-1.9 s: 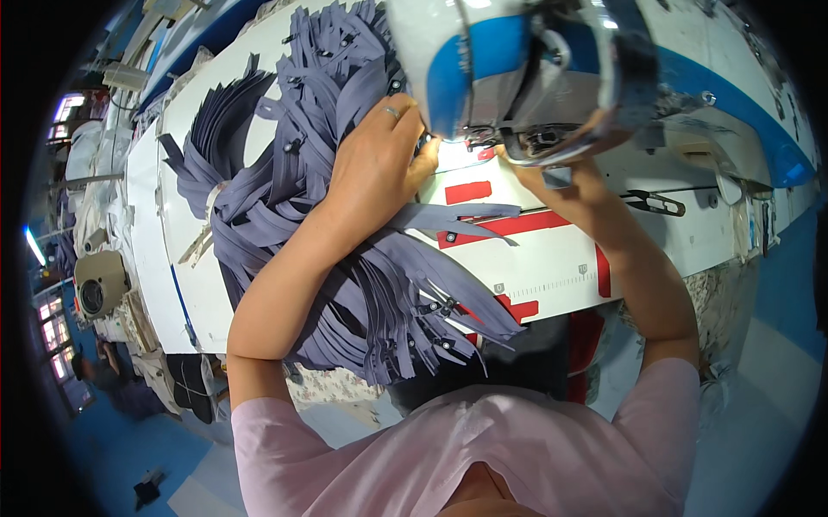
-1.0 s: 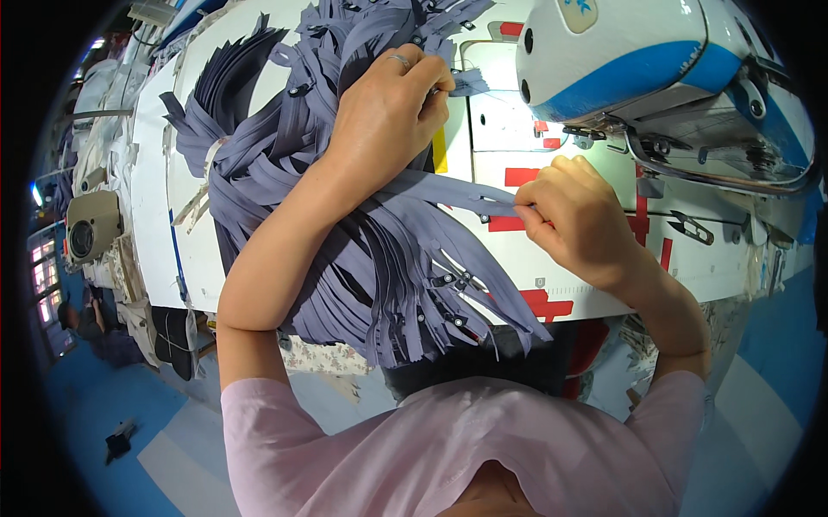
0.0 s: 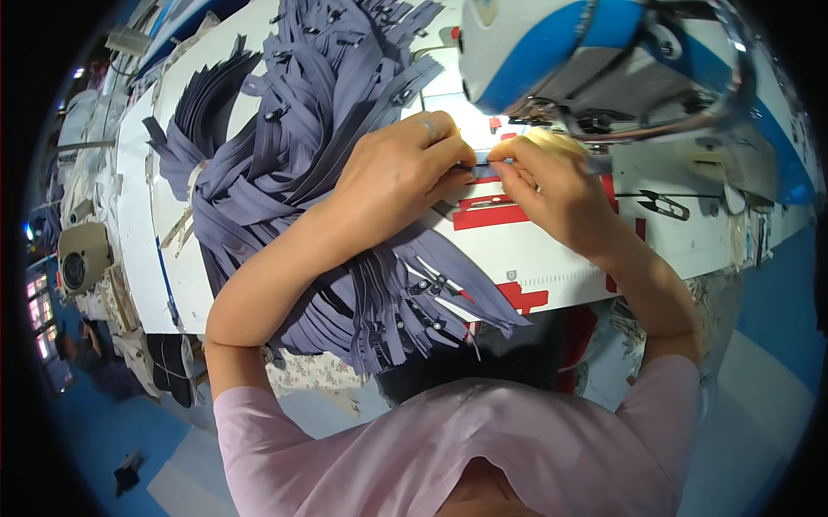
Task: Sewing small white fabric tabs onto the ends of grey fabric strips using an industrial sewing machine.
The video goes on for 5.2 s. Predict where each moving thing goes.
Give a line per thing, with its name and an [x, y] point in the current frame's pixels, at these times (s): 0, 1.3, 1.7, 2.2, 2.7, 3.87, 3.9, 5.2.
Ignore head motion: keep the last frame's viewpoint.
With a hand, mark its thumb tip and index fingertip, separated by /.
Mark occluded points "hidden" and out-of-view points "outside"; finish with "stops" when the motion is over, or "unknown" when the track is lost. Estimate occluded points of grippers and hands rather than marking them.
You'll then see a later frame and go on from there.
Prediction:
grey zipper strip: [480, 165] [451, 135] [452, 136] [477, 146] [482, 147] [470, 133] [470, 134] [467, 126]
left hand: [463, 180]/[464, 164] [448, 144]/[447, 139] [448, 146]/[445, 140] [463, 154]/[458, 145] [466, 153]/[462, 142] [447, 144]/[456, 111] [445, 144]/[454, 112] [436, 135]/[445, 104]
right hand: [506, 171]/[505, 161] [763, 184]/[738, 177] [760, 181]/[745, 188] [748, 222]/[728, 220] [504, 163]/[507, 154] [512, 149]/[504, 122] [511, 148]/[504, 122] [495, 145]/[510, 125]

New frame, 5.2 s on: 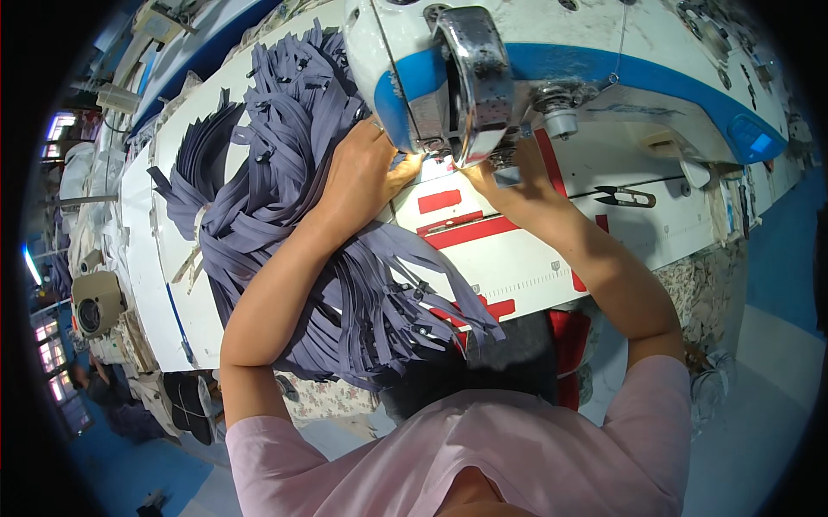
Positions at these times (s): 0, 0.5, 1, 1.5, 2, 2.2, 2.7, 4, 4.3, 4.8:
grey zipper strip: [435, 154] [435, 157] [402, 147] hidden hidden hidden hidden hidden hidden hidden
grey zipper strip: [392, 262] [392, 262] [392, 262] [407, 252] [399, 228] [428, 196] [432, 184] [442, 172] [440, 166] [439, 157]
grey zipper strip: [440, 262] [440, 262] [440, 262] [436, 235] [445, 219] [430, 259] [463, 244] stops
left hand: [407, 166]/[410, 137] [411, 171]/[408, 142] [384, 156]/[386, 135] [371, 164]/[373, 137] [382, 212]/[381, 206] [402, 192]/[397, 186] [414, 179]/[407, 168] [429, 178]/[418, 167] [424, 171]/[419, 156] [416, 163]/[416, 140]
right hand: [460, 167]/[470, 147] [459, 169]/[475, 153] [458, 182]/[480, 169] [435, 243]/[432, 228] [438, 234]/[444, 226] [440, 258]/[476, 258] [462, 191]/[461, 178] [465, 175]/[467, 164] [460, 169]/[464, 159] [468, 172]/[459, 147]

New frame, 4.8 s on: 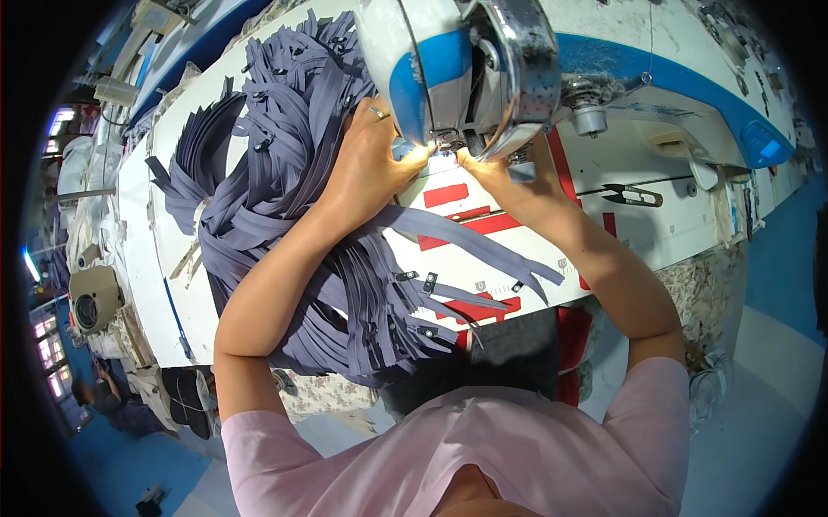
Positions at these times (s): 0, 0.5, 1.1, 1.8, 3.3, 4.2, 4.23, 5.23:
grey zipper strip: [466, 239] [466, 239] [466, 239] [466, 239] [432, 196] [433, 180] [445, 183] [452, 169]
left hand: [422, 156]/[422, 132] [418, 160]/[417, 137] [419, 159]/[418, 136] [415, 160]/[410, 135] [430, 197]/[419, 171] [398, 184]/[405, 167] [409, 194]/[419, 175] [437, 174]/[427, 167]
right hand: [474, 166]/[465, 140] [461, 168]/[473, 117] [464, 161]/[475, 128] [467, 158]/[474, 144] [451, 197]/[456, 188] [466, 182]/[469, 178] [463, 181]/[467, 179] [483, 186]/[469, 163]

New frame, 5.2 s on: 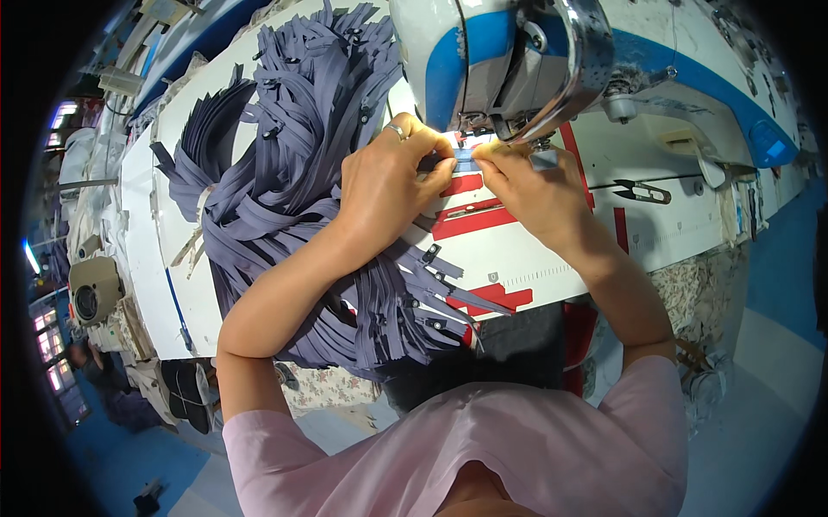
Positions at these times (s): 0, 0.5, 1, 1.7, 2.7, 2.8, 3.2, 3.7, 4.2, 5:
grey zipper strip: [463, 160] [459, 153] [460, 150] [458, 144] [457, 141] [456, 143] [456, 142] [457, 141] [456, 141] [402, 123]
left hand: [450, 164]/[440, 157] [440, 153]/[440, 146] [442, 152]/[426, 147] [435, 148]/[414, 136] [431, 149]/[416, 128] [432, 149]/[415, 129] [432, 147]/[415, 124] [431, 149]/[414, 127] [433, 149]/[416, 135] [401, 83]/[395, 92]
right hand: [495, 178]/[481, 155] [486, 155]/[485, 143] [481, 152]/[488, 137] [486, 148]/[484, 132] [486, 156]/[487, 132] [488, 164]/[482, 126] [498, 161]/[485, 131] [485, 149]/[489, 146] [479, 148]/[486, 142] [438, 252]/[449, 242]

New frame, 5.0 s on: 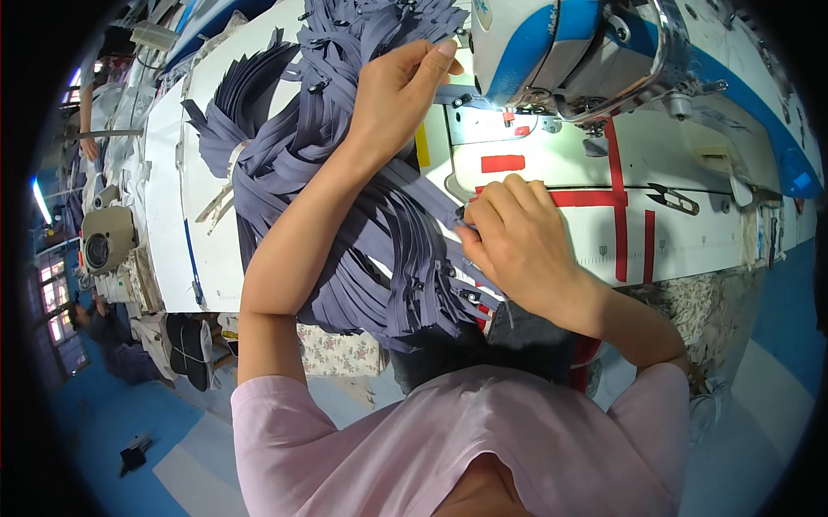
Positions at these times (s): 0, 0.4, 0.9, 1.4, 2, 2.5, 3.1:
grey zipper strip: [455, 96] [465, 112] [445, 84] [445, 84] hidden hidden hidden
grey zipper strip: [448, 211] [475, 166] [501, 158] [504, 166] [504, 162] [505, 153] [506, 136]
left hand: [457, 58]/[448, 66] [447, 103]/[450, 94] [494, 174]/[483, 149] [488, 166]/[484, 148] [485, 163]/[479, 150] [486, 164]/[481, 147] [485, 146]/[484, 128]
right hand: [473, 229]/[486, 220] [516, 174]/[526, 168] [521, 173]/[525, 158] [521, 170]/[524, 161] [521, 173]/[527, 168] [525, 169]/[529, 159] [533, 160]/[532, 147]

